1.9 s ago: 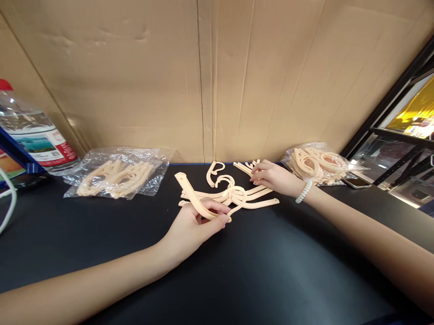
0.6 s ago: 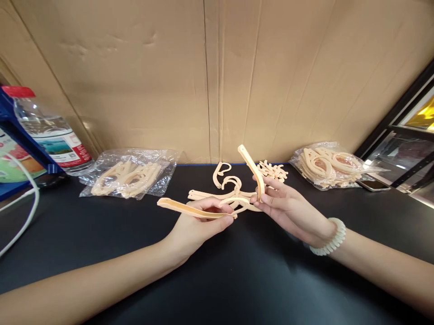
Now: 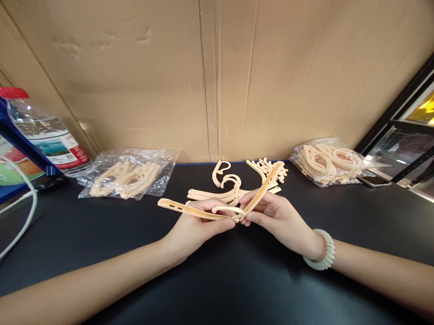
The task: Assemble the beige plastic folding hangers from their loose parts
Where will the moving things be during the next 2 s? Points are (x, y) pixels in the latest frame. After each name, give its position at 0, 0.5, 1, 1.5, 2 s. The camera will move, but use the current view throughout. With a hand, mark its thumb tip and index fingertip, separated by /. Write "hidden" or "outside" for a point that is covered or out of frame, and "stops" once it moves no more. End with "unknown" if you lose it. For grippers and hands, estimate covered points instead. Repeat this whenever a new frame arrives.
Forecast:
beige curved hanger arm: (262, 192) (264, 197) (264, 198) (268, 209) (260, 216)
left hand: (238, 222)/(239, 221) (239, 228)/(237, 227) (238, 232)/(236, 228) (238, 233)/(237, 231) (239, 226)/(239, 222)
right hand: (244, 215)/(242, 205) (242, 221)/(240, 219) (243, 221)/(240, 220) (242, 226)/(240, 225) (240, 229)/(241, 229)

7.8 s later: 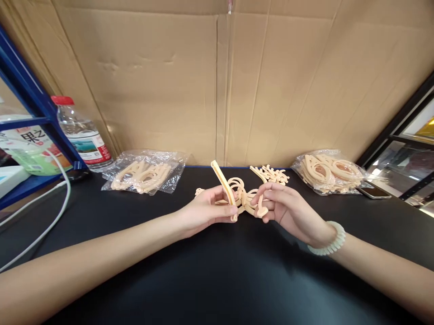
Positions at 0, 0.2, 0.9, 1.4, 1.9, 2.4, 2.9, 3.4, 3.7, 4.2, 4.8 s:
beige curved hanger arm: (226, 188) (220, 196) (217, 206) (215, 209) (213, 216) (214, 218) (214, 225) (217, 220) (217, 213) (219, 200) (216, 206)
beige hanger hook: (261, 204) (253, 208) (250, 196) (268, 197) (262, 198) (256, 198) (253, 200) (256, 201) (258, 201) (257, 195) (247, 197)
left hand: (242, 209)/(239, 200) (245, 215)/(234, 210) (244, 224)/(237, 216) (246, 223)/(238, 219) (244, 222)/(237, 222) (245, 224)/(237, 227) (243, 225)/(237, 234) (246, 226)/(238, 233) (249, 225)/(238, 228) (246, 216)/(234, 210) (246, 220)/(238, 220)
right hand: (261, 193)/(259, 195) (252, 212)/(250, 200) (250, 216)/(253, 194) (251, 214)/(252, 209) (249, 217)/(245, 217) (247, 220)/(245, 217) (243, 224)/(245, 223) (242, 223)/(247, 224) (243, 220)/(247, 222) (251, 208)/(251, 226) (258, 198)/(252, 196)

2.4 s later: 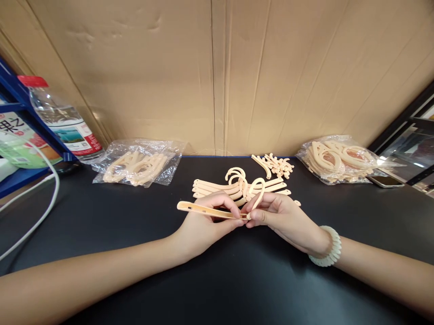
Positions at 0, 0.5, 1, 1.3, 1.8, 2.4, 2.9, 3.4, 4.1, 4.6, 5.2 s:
beige curved hanger arm: (212, 212) (212, 220) (216, 215) (216, 208) (217, 193) (214, 199) (215, 200) (213, 200) (208, 205) (209, 207) (210, 210)
beige hanger hook: (260, 190) (256, 193) (259, 194) (262, 194) (260, 187) (249, 189) (251, 190) (248, 188) (243, 195) (239, 204) (236, 215)
beige curved hanger arm: (264, 165) (264, 165) (264, 165) (264, 165) (264, 165) (264, 165) (264, 164) (269, 153) (257, 160) (263, 182) (262, 187)
left hand: (246, 219)/(238, 222) (244, 219)/(238, 230) (247, 221)/(239, 230) (251, 221)/(239, 223) (247, 211)/(234, 203) (247, 215)/(239, 215) (249, 214)/(247, 216) (249, 213)/(246, 214) (247, 216)/(243, 211) (248, 216)/(252, 215) (247, 222)/(250, 220)
right hand: (249, 215)/(247, 212) (245, 219)/(247, 217) (243, 219)/(249, 218) (245, 215)/(249, 217) (253, 202)/(253, 221) (261, 190)/(255, 188) (274, 172)/(265, 175) (280, 162)/(273, 158) (267, 184)/(264, 178) (251, 207)/(247, 206) (250, 212)/(246, 211)

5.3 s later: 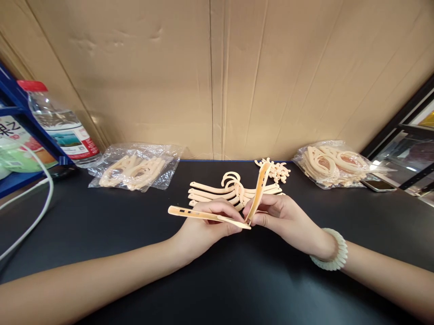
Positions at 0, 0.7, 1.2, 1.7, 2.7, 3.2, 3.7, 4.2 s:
beige curved hanger arm: (272, 213) (272, 213) (272, 213) (272, 213) (272, 213) (272, 213) (263, 205) hidden
beige curved hanger arm: (207, 216) (205, 212) (202, 205) (215, 226) (229, 212) (229, 212) stops
beige hanger hook: (233, 220) (238, 210) (239, 189) (247, 207) (251, 190) (252, 193) (252, 193) (246, 191)
beige curved hanger arm: (258, 192) (260, 210) (270, 206) (273, 230) (268, 216) (269, 218) (265, 215) (259, 215)
left hand: (244, 227)/(246, 226) (243, 227)/(243, 225) (241, 215)/(232, 216) (203, 183)/(194, 180) (231, 231)/(232, 230) (231, 230)/(235, 223) (230, 231)/(233, 221) (241, 240)/(235, 201)
right hand: (247, 219)/(243, 218) (243, 232)/(248, 226) (264, 209)/(267, 206) (288, 224)/(296, 215) (286, 212)/(288, 214) (287, 208)/(286, 213) (276, 207)/(261, 196) (250, 230)/(251, 192)

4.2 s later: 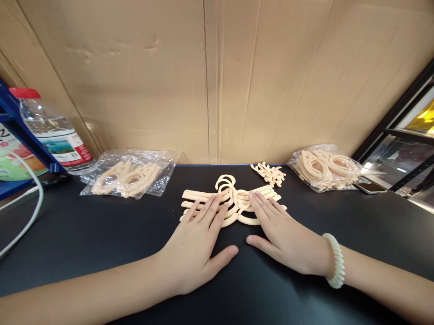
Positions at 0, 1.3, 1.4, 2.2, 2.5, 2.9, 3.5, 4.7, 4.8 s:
beige curved hanger arm: (225, 222) (210, 200) stops
beige hanger hook: (242, 197) (237, 181) stops
beige curved hanger arm: (254, 221) (254, 197) stops
stack of beige folding hangers: (233, 193) (228, 179) stops
left hand: (237, 248)/(231, 207) (219, 209)/(228, 205) (225, 222)/(228, 227) (230, 239)/(242, 239) (229, 239)/(242, 238) (229, 240)/(241, 237) stops
right hand: (246, 236)/(247, 198) (246, 211)/(234, 196) (245, 228)/(234, 223) (245, 233)/(240, 235) (245, 233)/(239, 234) (246, 231)/(241, 233) stops

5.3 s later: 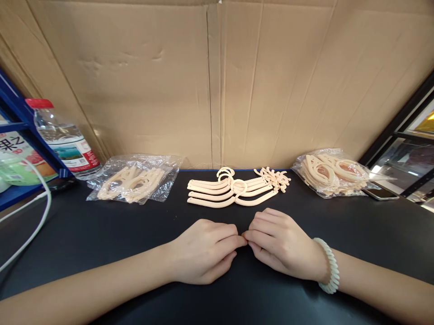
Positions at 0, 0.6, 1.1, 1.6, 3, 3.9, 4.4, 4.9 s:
left hand: (234, 252)/(248, 248) (234, 252)/(250, 246) (233, 250)/(248, 246) (232, 251)/(249, 243) (231, 248)/(253, 240) (218, 210)/(223, 204) (217, 210)/(223, 206) (217, 210)/(223, 211)
right hand: (251, 239)/(248, 244) (255, 238)/(254, 250) (253, 238)/(246, 247) (253, 236)/(248, 245) (255, 233)/(251, 242) (285, 183)/(274, 179) stops

